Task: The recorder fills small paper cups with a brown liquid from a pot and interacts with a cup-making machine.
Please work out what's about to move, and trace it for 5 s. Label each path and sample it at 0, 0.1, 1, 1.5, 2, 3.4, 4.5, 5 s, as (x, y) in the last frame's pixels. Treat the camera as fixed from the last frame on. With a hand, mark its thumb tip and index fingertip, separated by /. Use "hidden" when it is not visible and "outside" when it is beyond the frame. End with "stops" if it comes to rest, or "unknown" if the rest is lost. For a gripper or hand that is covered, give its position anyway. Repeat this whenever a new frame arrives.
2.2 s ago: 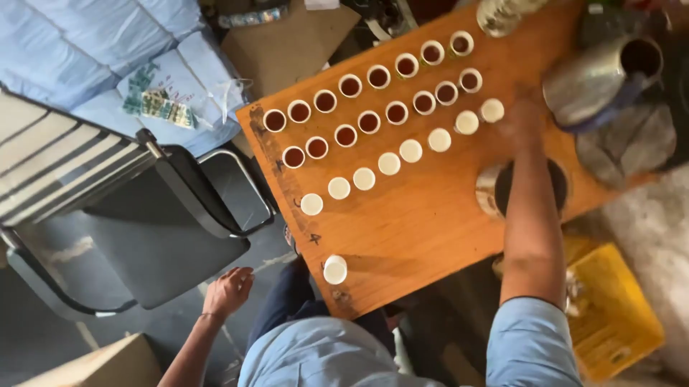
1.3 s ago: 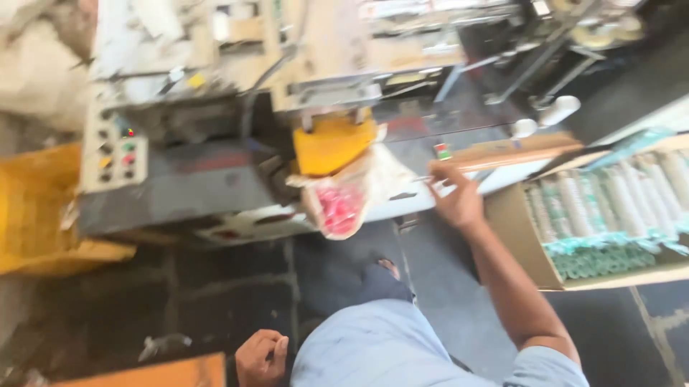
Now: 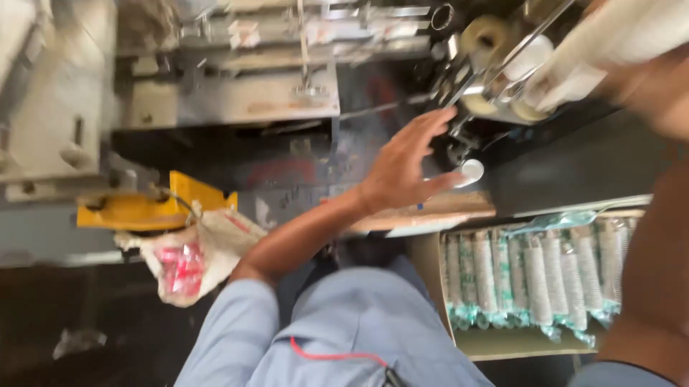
long stack of paper cups: (614, 45) (558, 119) (420, 199) (399, 201) (379, 201) (373, 196) stops
short stack of paper cups: hidden hidden hidden hidden (488, 202) (493, 181) stops
clear plastic sleeve with green print: hidden hidden hidden hidden hidden (672, 264) (449, 250) (404, 214)
left hand: (452, 181)/(440, 125) (465, 203)/(456, 141) (389, 211)/(389, 186) (399, 215)/(396, 189) (419, 213)/(421, 189) (552, 235)/(556, 226) (440, 236)/(446, 234) (396, 222)/(398, 210)
right hand: (537, 125)/(572, 52) (493, 174)/(520, 107) (465, 200)/(472, 192) (424, 202)/(449, 189) (462, 210)/(497, 197) (597, 288)/(598, 281) (465, 232)/(459, 233) (400, 220)/(402, 206)

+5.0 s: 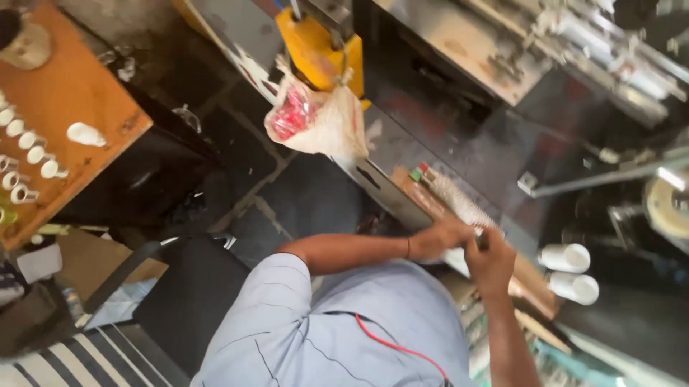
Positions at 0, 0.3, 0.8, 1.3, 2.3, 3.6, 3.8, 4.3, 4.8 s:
long stack of paper cups: (454, 200) (448, 206) (502, 207) (487, 222) (496, 250) (492, 273) (482, 277) (489, 348) (501, 348)
clear plastic sleeve with green print: (472, 236) (473, 238) (422, 175) (471, 234) (504, 252) (502, 273) (488, 278) (496, 356) (501, 348)
left hand: (459, 235)/(469, 230) (427, 195)/(437, 180) (501, 222)/(513, 198) (491, 203)/(490, 205) (486, 265)/(507, 236) (494, 267)/(500, 267) (488, 276)/(490, 277) (489, 315)/(511, 296) (539, 268)/(559, 229)
right hand: (464, 236)/(476, 229) (470, 241)/(487, 219) (485, 222)/(521, 206) (503, 229)/(497, 222) (529, 257)/(533, 259) (487, 277)/(496, 274) (490, 284)/(494, 287) (493, 360)/(517, 371) (504, 351)/(527, 379)

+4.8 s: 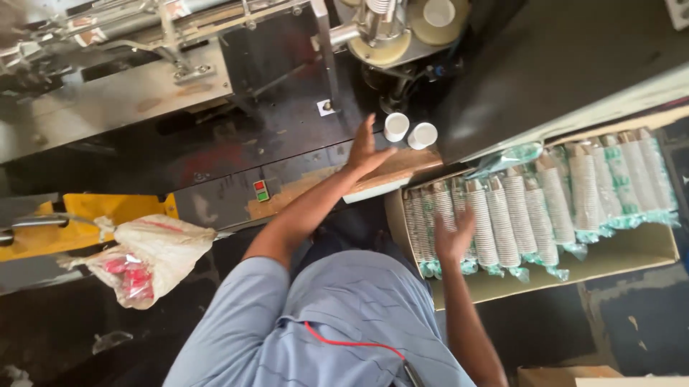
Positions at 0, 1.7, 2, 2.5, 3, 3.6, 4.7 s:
long stack of paper cups: hidden hidden (344, 148) (344, 171) (317, 179) stops
short stack of paper cups: (395, 127) (310, 179) hidden hidden hidden hidden hidden
short stack of paper cups: (422, 135) (329, 149) hidden hidden hidden hidden hidden
short stack of paper cups: hidden hidden hidden hidden (395, 159) (408, 143) (407, 133)
clear plastic sleeve with green print: hidden hidden hidden hidden hidden (514, 167) (526, 190)
left hand: (395, 150)/(372, 115) (324, 190)/(313, 161) (318, 194)/(314, 165) (318, 189)/(317, 165) (366, 181)/(363, 158) (343, 187)/(336, 161) (404, 129)/(409, 115)

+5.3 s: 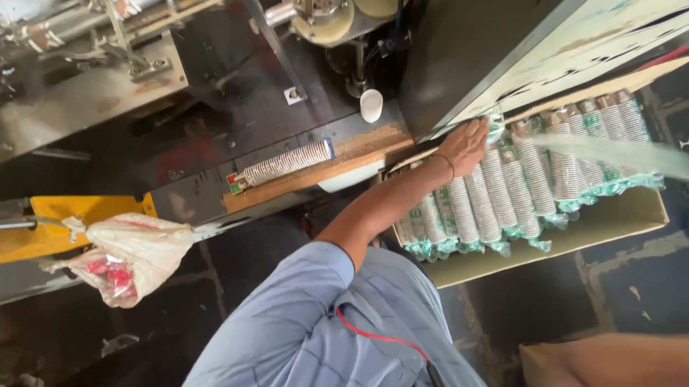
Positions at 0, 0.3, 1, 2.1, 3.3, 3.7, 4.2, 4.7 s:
long stack of paper cups: (284, 164) (284, 164) (284, 164) (278, 150) (305, 164) (300, 208) (290, 212) (336, 200)
clear plastic sleeve with green print: (608, 153) (421, 228) (328, 209) (317, 154) (309, 175) (289, 222) (299, 196) (352, 199)
left hand: (474, 152)/(480, 132) (445, 206)/(455, 180) (318, 193)/(325, 192) (255, 169)/(247, 149) (303, 158)/(305, 158) (303, 165)/(302, 149) (317, 204)/(315, 188) (349, 210)/(347, 206)
right hand: (508, 223)/(510, 215) (425, 236)/(424, 231) (333, 183)/(336, 192) (309, 160)/(302, 136) (325, 156)/(320, 158) (322, 150)/(322, 155) (285, 203)/(280, 198) (363, 230)/(364, 240)

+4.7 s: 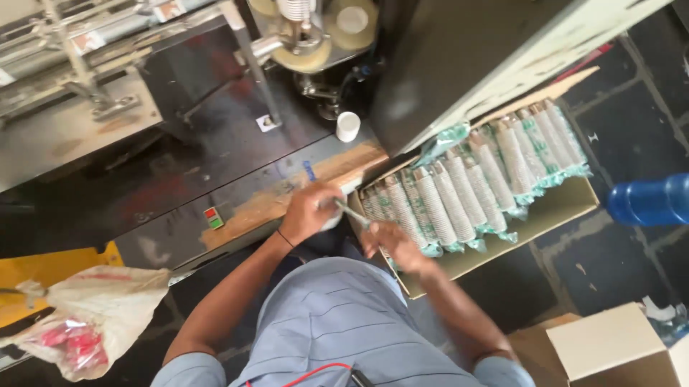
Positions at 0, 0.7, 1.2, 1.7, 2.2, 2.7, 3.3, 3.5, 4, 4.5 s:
long stack of paper cups: (332, 215) (415, 218) (433, 237) (505, 175) hidden hidden hidden hidden hidden hidden
clear plastic sleeve with green print: (349, 212) (402, 215) (420, 238) (503, 176) hidden hidden hidden hidden hidden hidden
left hand: (346, 223)/(344, 219) (356, 210)/(363, 207) (391, 229)/(393, 225) (346, 251)/(341, 232) (260, 337)/(254, 336) outside outside outside outside outside
right hand: (363, 241)/(364, 250) (366, 225)/(371, 215) (406, 237)/(413, 214) (530, 206)/(536, 216) unknown

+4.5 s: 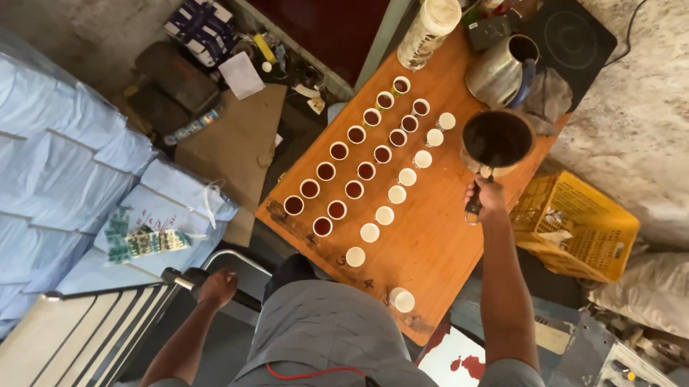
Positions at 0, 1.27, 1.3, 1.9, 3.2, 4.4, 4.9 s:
steel saucepan with black handle: (496, 142) (485, 122) (485, 121) (482, 118) (483, 119) (472, 132) (471, 133)
right hand: (477, 174)/(475, 179) (470, 154)/(468, 160) (470, 154)/(468, 160) (469, 154)/(468, 159) (471, 152)/(469, 156) (465, 171)/(462, 177) (463, 172)/(461, 177)

